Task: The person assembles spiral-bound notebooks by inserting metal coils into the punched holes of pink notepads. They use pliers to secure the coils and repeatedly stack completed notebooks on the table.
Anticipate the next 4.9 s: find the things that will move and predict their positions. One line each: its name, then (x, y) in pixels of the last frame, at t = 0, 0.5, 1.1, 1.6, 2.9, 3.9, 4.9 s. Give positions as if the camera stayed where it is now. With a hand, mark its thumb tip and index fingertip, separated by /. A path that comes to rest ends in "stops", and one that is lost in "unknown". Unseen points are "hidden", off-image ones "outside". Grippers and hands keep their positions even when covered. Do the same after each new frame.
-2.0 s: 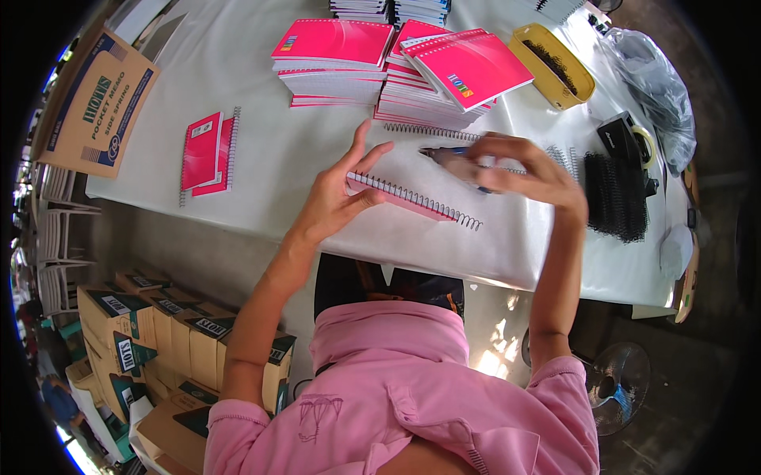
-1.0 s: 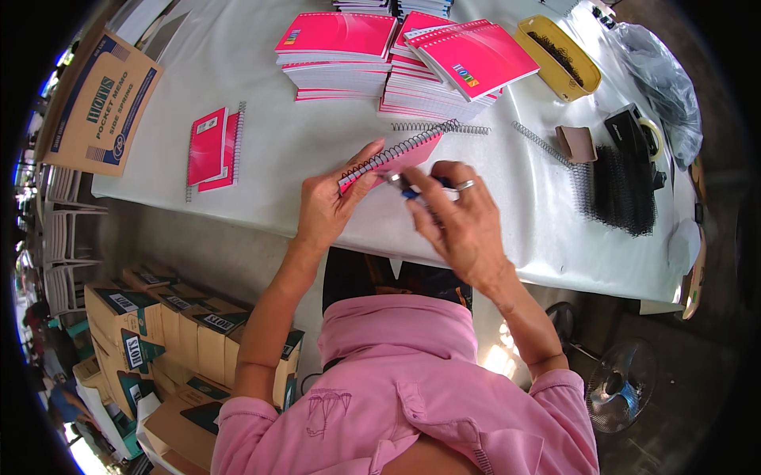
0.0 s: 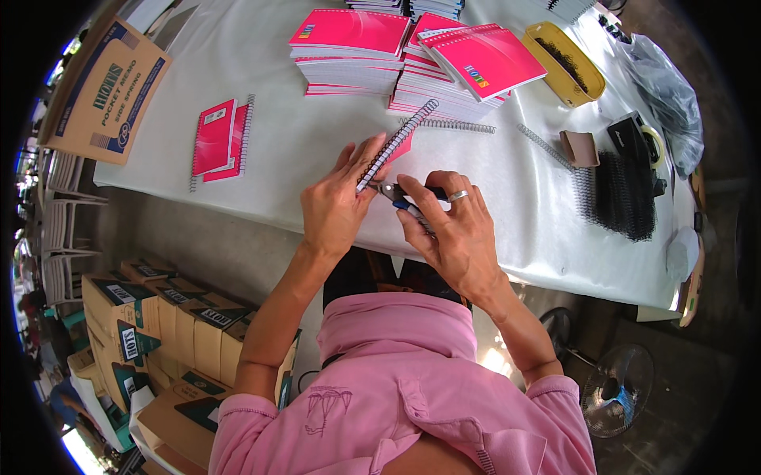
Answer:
blue-handled pliers: (404, 198) (395, 197) (415, 156) (430, 153) (518, 180) stops
pink spiral notebook: (391, 150) (383, 142) (227, 119) (222, 132) stops
pink spiral notebook: (351, 32) (351, 32) (351, 32) (351, 32) (382, 177) stops
black spiral coil: (448, 123) (448, 123) (448, 123) (448, 123) (448, 123) (434, 138) (451, 170)
left hand: (384, 176)/(378, 134) (373, 171)/(373, 127) (249, 134)/(221, 98) (357, 75)/(345, 9) (374, 180)/(304, 109) (419, 187)/(418, 145) (418, 181)/(422, 138)
right hand: (400, 217)/(402, 180) (398, 214)/(395, 181) (419, 166)/(419, 143) (422, 166)/(416, 146) (390, 189)/(396, 173) (444, 147)/(439, 132) (449, 175)/(454, 161)

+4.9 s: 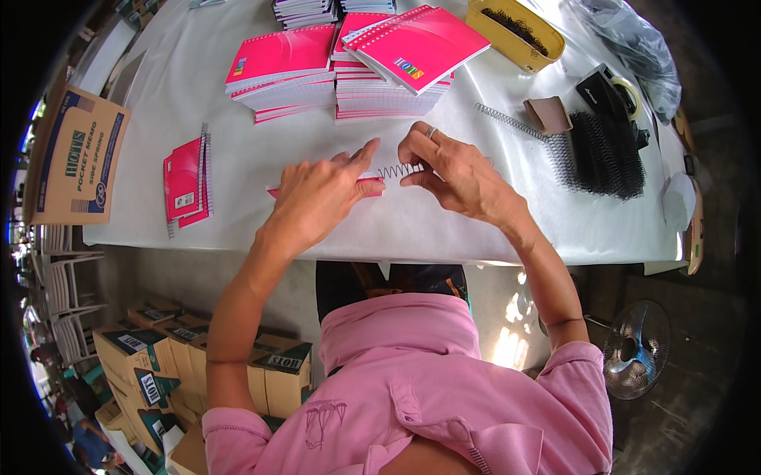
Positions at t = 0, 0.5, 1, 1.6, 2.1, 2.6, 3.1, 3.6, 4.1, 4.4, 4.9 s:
brown rubber pad: (547, 115) (547, 115) (538, 113) (407, 176) (397, 161) (392, 149) (391, 145) (396, 158) (384, 159) (384, 153) (523, 128)
pink spiral notebook: (339, 188) (353, 185) (370, 195) (348, 190) (328, 178) (326, 166) (338, 157) (369, 176) (377, 179) stops
black spiral coil: (407, 170) (414, 180) (448, 198) (426, 202) (406, 182) (408, 175) (399, 174) (419, 180) (398, 180) (393, 175) (395, 172)
left hand: (376, 188)/(373, 142) (390, 188)/(397, 147) (404, 216)/(427, 166) (366, 206)/(364, 151) (371, 195)/(367, 121) (349, 184)/(341, 111) (353, 164)/(331, 97) (362, 180)/(357, 125) (362, 183)/(345, 117) (361, 184)/(339, 116) (360, 192)/(368, 146)
right hand: (405, 176)/(408, 161) (415, 186)/(403, 169) (529, 123)/(548, 113) (421, 183)/(405, 172) (409, 168)/(388, 155) (394, 156)/(379, 149) (401, 137)/(378, 132) (404, 159)/(391, 154) (402, 158)/(381, 150) (391, 157)/(368, 150) (516, 138)/(526, 117)

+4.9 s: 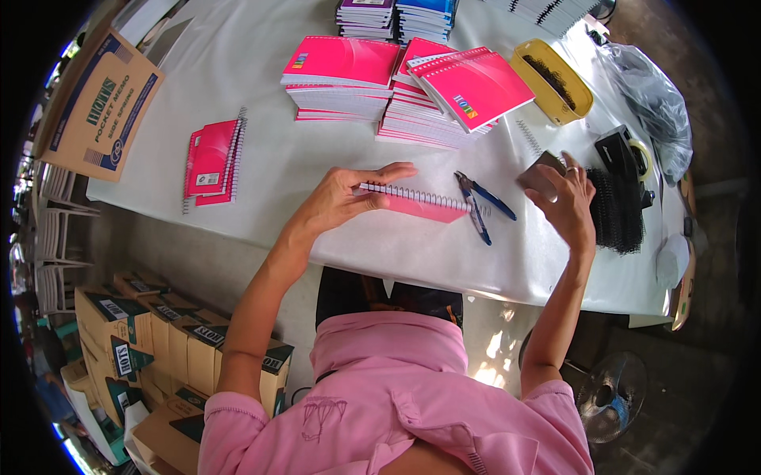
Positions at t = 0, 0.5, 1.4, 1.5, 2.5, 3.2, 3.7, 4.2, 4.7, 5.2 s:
blue-handled pliers: (478, 202) (467, 203) (458, 196) (472, 198) stops
pink spiral notebook: (413, 203) (383, 172) (258, 147) (237, 154) (211, 152) stops
pink spiral notebook: (341, 59) (341, 59) (341, 59) (341, 59) (334, 63) (388, 204) (397, 206) (408, 198) (401, 197) (400, 195)
black spiral coil: (422, 197) (388, 169) (262, 146) (241, 143) (190, 167) stops
black spiral coil: (529, 137) (529, 137) (529, 137) (529, 137) (529, 137) (529, 137) (539, 132) (573, 113) (495, 202) (477, 204)
left hand: (392, 210)/(405, 168) (385, 190)/(376, 150) (277, 176)/(252, 133) (214, 189)/(227, 132) (284, 106)/(259, 85) (377, 212)/(378, 159) (427, 224)/(442, 180) (436, 212)/(443, 169) (438, 207)/(447, 165) (437, 206)/(439, 162)
right hand: (536, 184)/(548, 167) (455, 225)/(463, 192) (459, 199)/(459, 171) (391, 215)/(408, 146) (342, 104)/(332, 89) (404, 214)/(408, 199) (532, 141)/(530, 128) (562, 119)/(559, 101) (479, 208)/(458, 192) (462, 209)/(468, 197)

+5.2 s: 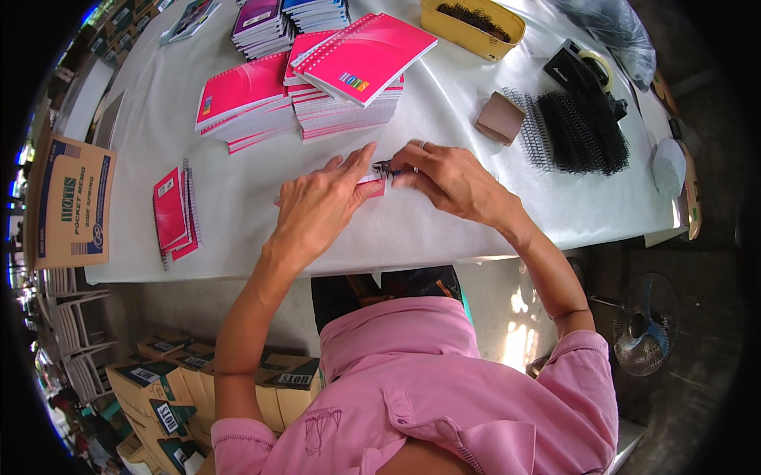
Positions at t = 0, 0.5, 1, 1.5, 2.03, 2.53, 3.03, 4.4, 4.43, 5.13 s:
blue-handled pliers: (386, 169) (386, 169) (386, 169) (386, 169) (386, 169) (386, 169) (386, 169) (353, 220) (354, 218) (345, 236)
brown rubber pad: (499, 119) (499, 119) (417, 171) (380, 180) (356, 170) (340, 170) (320, 175) (495, 106) stops
pink spiral notebook: (339, 190) (335, 198) (345, 208) (341, 206) (332, 204) (329, 200) (341, 196) (322, 163) (321, 163) (300, 171)
black spiral coil: (398, 175) (400, 187) (439, 205) (409, 205) (390, 201) (372, 191) (350, 190) (323, 165) (323, 165) (307, 171)
left hand: (376, 188)/(366, 144) (385, 202)/(388, 162) (373, 221)/(362, 159) (370, 219)/(352, 146) (343, 213)/(323, 142) (340, 202)/(267, 139) (343, 200)/(275, 138) (305, 203)/(304, 150) (304, 205)/(302, 149) (289, 209)/(290, 150)
right hand: (403, 183)/(405, 168) (404, 186)/(402, 171) (442, 179)/(412, 165) (392, 190)/(382, 173) (378, 177)/(358, 171) (372, 155)/(356, 163) (346, 168)/(345, 168) (357, 240)/(343, 203) (358, 239)/(344, 202) (345, 239)/(337, 229)

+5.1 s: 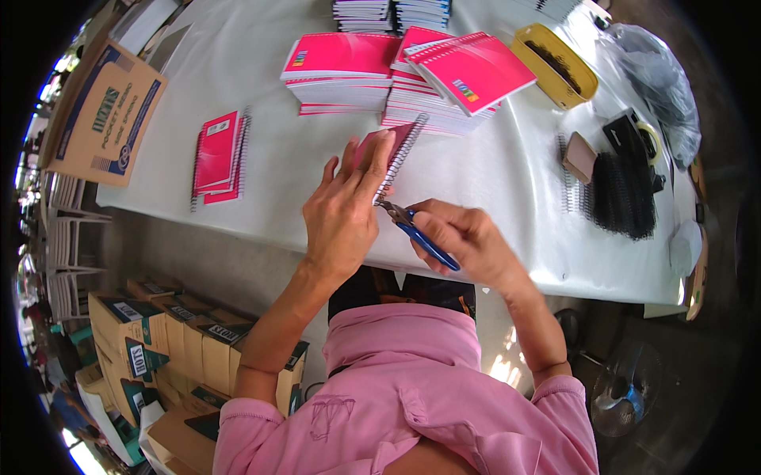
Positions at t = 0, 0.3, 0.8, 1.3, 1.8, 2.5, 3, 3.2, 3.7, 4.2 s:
blue-handled pliers: (416, 229) (453, 182) (483, 191) stops
pink spiral notebook: (390, 154) (256, 140) (219, 151) stops
pink spiral notebook: (476, 72) (476, 72) (484, 72) (431, 162) (465, 51) stops
pink spiral notebook: (340, 56) (340, 56) (340, 56) (340, 56) (350, 52) (411, 185) (419, 198) (409, 200) (412, 201) (415, 198)
black spiral coil: (402, 157) (267, 142) (198, 166) stops
black spiral coil: hidden hidden hidden hidden hidden hidden hidden hidden (547, 144) (570, 114)
left hand: (359, 187)/(389, 131) (265, 168)/(256, 123) (358, 169)/(346, 116) (404, 166)/(421, 143) (366, 86)/(367, 35) (384, 213)/(323, 126) (423, 200)/(432, 140) (430, 203)/(451, 160) (424, 200)/(449, 153) (426, 197)/(446, 149)
right hand: (414, 232)/(406, 220) (449, 194)/(450, 177) (478, 123)/(469, 89) (466, 188)/(505, 142) (496, 42)/(510, 36) (432, 200)/(436, 190) (438, 214)/(433, 191) (564, 161)/(572, 145) (542, 136)/(547, 137) (562, 128)/(564, 117)

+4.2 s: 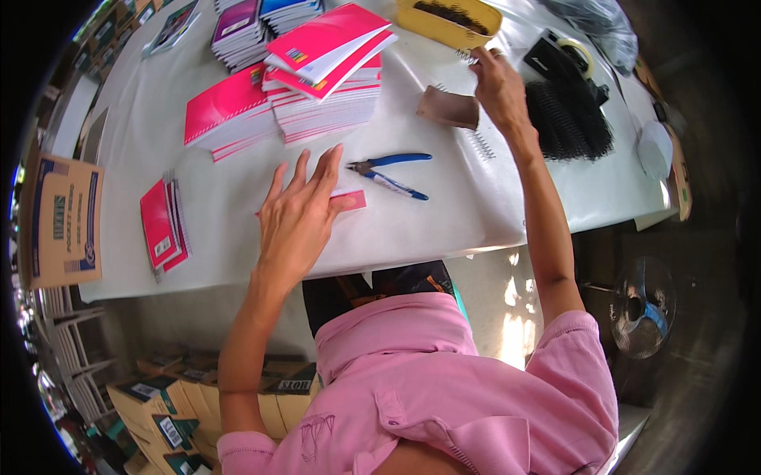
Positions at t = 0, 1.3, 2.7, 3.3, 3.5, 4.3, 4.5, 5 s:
brown rubber pad: (448, 108) (448, 108) (353, 169) (342, 164) (336, 164) (349, 141) (342, 148) (323, 159)
pink spiral notebook: (327, 203) (321, 201) (322, 194) (322, 189) (320, 189) (333, 184) (335, 186) (337, 189)
black spiral coil: (472, 56) (376, 180) (403, 189) (399, 179) (390, 173) (377, 169) (378, 175) (362, 181)
left hand: (341, 198)/(340, 145) (344, 195)/(341, 142) (336, 208)/(324, 158) (338, 198)/(329, 137) (336, 199)/(324, 133) (330, 183)/(262, 133) (331, 186)/(268, 135) (331, 187)/(275, 138)
right hand: (469, 73)/(467, 61) (372, 190)/(374, 172) (370, 178)/(358, 167) (367, 157)/(354, 157) (365, 155)/(350, 156) (361, 140)/(341, 145) (343, 156)/(339, 152) (338, 150)/(328, 153)

